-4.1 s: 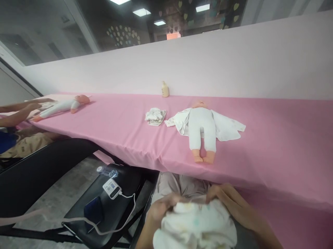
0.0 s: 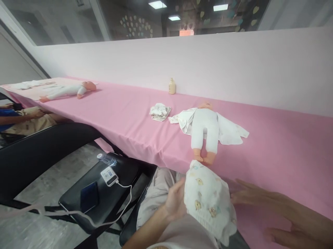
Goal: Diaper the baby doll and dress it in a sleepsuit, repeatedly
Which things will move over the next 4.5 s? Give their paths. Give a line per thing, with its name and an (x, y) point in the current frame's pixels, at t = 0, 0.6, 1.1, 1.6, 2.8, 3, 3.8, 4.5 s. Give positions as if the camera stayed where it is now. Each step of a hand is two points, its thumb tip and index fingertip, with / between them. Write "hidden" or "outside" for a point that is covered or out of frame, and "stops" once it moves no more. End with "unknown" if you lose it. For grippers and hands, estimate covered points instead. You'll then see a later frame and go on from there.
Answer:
white baby pants with yellow print: (208, 199) (153, 127) (152, 124) stops
left hand: (187, 178)/(205, 184) (149, 127)/(144, 121) (160, 133)/(158, 123) (157, 129)/(155, 121) (157, 130)/(155, 123) (156, 130)/(155, 123) (189, 115)/(188, 107) (198, 108)/(196, 105)

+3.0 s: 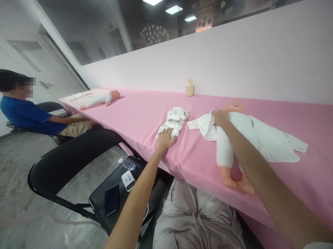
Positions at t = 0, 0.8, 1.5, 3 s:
baby doll in white bodysuit: (233, 137) (238, 137) stops
white long-sleeved baby shirt: (268, 141) (266, 138) (268, 138) (279, 138)
left hand: (174, 137)/(172, 129) (213, 121)/(212, 110) (224, 111)/(221, 107) (238, 135)/(229, 122)
right hand: (215, 119)/(214, 115) (221, 114)/(222, 110) (226, 112)/(224, 108) (239, 120)/(243, 115)

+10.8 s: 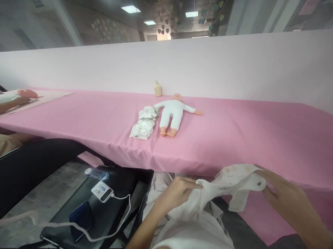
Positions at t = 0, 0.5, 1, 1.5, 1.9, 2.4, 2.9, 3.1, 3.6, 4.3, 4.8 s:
white long-sleeved baby shirt: (221, 188) (244, 222) (219, 211) (217, 197) (212, 191) (201, 187) (207, 198) (204, 194) (202, 192) (205, 194) (203, 188)
left hand: (190, 186)/(204, 188) (216, 234)/(195, 222) (206, 233)/(198, 223) (196, 175)/(198, 181) (198, 171)/(199, 179) (201, 177)/(201, 167) (192, 185)/(201, 185) (193, 183)/(203, 176) (193, 183)/(201, 174) (195, 190)/(197, 187) (198, 191)/(197, 169)

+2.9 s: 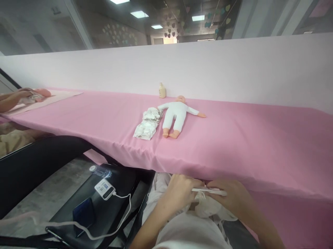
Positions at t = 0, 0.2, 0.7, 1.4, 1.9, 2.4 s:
white long-sleeved baby shirt: (208, 202) (204, 197) (203, 195) (205, 198) (204, 191) (195, 196)
left hand: (192, 188)/(202, 188) (194, 185)/(204, 179) (194, 185)/(202, 177) (196, 192)/(198, 189) (198, 194)/(198, 171) (193, 190)/(184, 193)
right hand: (208, 186)/(210, 193) (208, 182)/(206, 185) (208, 185)/(202, 182) (210, 189)/(205, 190) (213, 194)/(207, 181) (194, 202)/(197, 186)

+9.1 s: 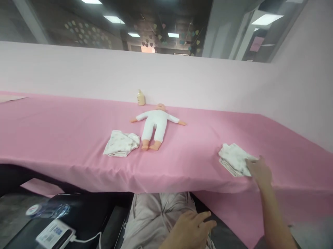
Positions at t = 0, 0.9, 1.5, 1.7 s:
white baby garment with green print: (237, 158) (169, 181) (187, 163) (189, 151)
right hand: (250, 154)/(258, 152) (188, 218)/(177, 181) (210, 147)/(213, 141) (198, 155)/(202, 146)

